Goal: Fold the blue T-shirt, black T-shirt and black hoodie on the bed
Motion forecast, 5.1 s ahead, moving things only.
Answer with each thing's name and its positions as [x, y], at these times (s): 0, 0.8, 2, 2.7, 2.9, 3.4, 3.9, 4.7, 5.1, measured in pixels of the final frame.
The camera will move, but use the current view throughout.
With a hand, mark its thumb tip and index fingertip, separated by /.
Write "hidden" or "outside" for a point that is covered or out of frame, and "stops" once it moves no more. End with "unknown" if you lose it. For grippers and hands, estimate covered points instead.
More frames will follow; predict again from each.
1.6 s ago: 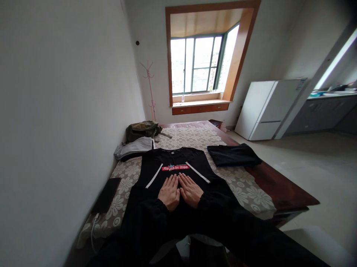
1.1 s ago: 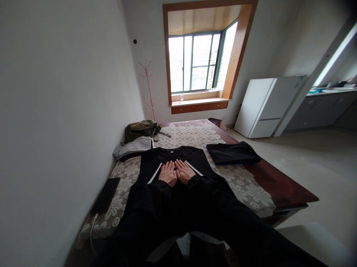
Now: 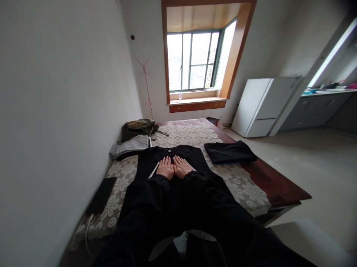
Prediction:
left hand: [172, 166]/[170, 159] [172, 169]/[170, 162] [172, 170]/[171, 162] [172, 170]/[171, 162] [172, 170]/[171, 161] [172, 170]/[171, 161] [173, 170]/[172, 162] [145, 152]/[141, 150] [149, 150]/[140, 146]

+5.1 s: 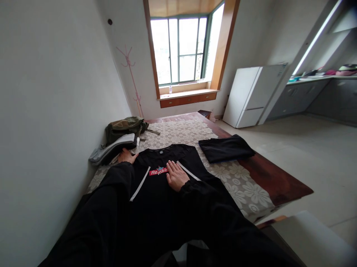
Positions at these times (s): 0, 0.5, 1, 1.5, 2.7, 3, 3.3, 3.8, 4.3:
left hand: [138, 153]/[127, 150] [135, 153]/[126, 149] [131, 156]/[127, 150] [133, 154]/[132, 154] [167, 185]/[166, 171] [167, 187]/[165, 172] [165, 203]/[164, 185] [146, 250]/[144, 227] [165, 242]/[165, 215]

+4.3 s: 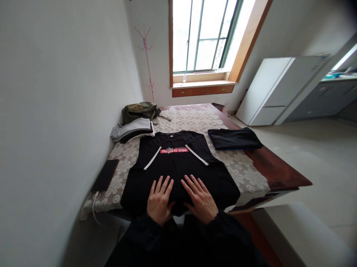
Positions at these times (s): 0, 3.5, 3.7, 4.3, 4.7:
black sleeveless T-shirt with red logo: [176, 172] [181, 195] [181, 189] [180, 168] [178, 161]
left hand: [170, 200]/[173, 181] [90, 238]/[86, 232] [95, 224]/[88, 219] [131, 150]/[128, 151] [138, 135]/[136, 138]
right hand: [188, 201]/[182, 181] [299, 221]/[293, 216] [293, 209]/[290, 206] [226, 145]/[226, 145] [208, 132]/[212, 133]

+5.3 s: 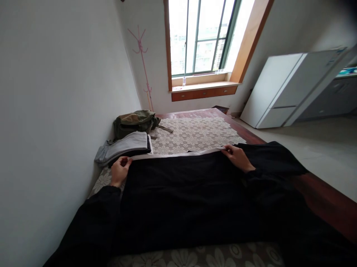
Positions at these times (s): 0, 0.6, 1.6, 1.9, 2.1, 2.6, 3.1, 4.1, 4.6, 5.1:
black sleeveless T-shirt with red logo: [184, 196] [183, 198] [186, 207] [185, 205] [185, 206] [189, 225] [188, 239] [186, 233] stops
left hand: [132, 159]/[130, 159] [131, 159]/[129, 159] [108, 254]/[109, 253] [108, 248]/[110, 258] [107, 248]/[109, 262] outside outside [183, 248]/[183, 219] [122, 254]/[121, 227] [184, 197]/[184, 180]
right hand: [221, 150]/[222, 151] [222, 149]/[223, 147] [283, 247]/[276, 233] [276, 241]/[268, 236] [271, 235]/[274, 241] outside outside [201, 244]/[193, 215] [242, 231]/[231, 207] [186, 191]/[183, 176]

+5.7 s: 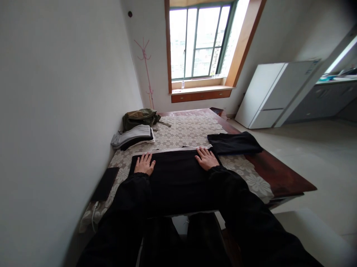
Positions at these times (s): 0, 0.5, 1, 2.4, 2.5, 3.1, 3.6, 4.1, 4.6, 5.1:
left hand: [154, 161]/[153, 154] [162, 175]/[163, 165] [166, 194]/[167, 179] [129, 216]/[131, 197] [125, 216]/[131, 198] [114, 215]/[117, 214] [120, 171]/[121, 172] [133, 167]/[130, 167] stops
right hand: [196, 157]/[197, 149] [190, 171]/[186, 161] [196, 192]/[192, 176] [237, 207]/[230, 191] [240, 207]/[231, 191] [253, 205]/[245, 200] [236, 162]/[233, 165] [216, 159]/[218, 160] stops

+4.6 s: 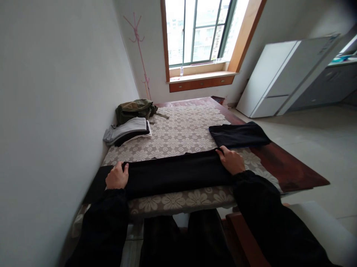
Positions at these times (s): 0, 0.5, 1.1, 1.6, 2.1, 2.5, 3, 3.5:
left hand: [127, 164]/[124, 165] [127, 166]/[126, 164] [173, 173]/[172, 161] [172, 176]/[172, 162] stops
right hand: [217, 151]/[219, 151] [216, 153]/[220, 153] [176, 174]/[172, 162] [177, 174]/[174, 162] [177, 174]/[176, 161] [177, 174]/[177, 161] stops

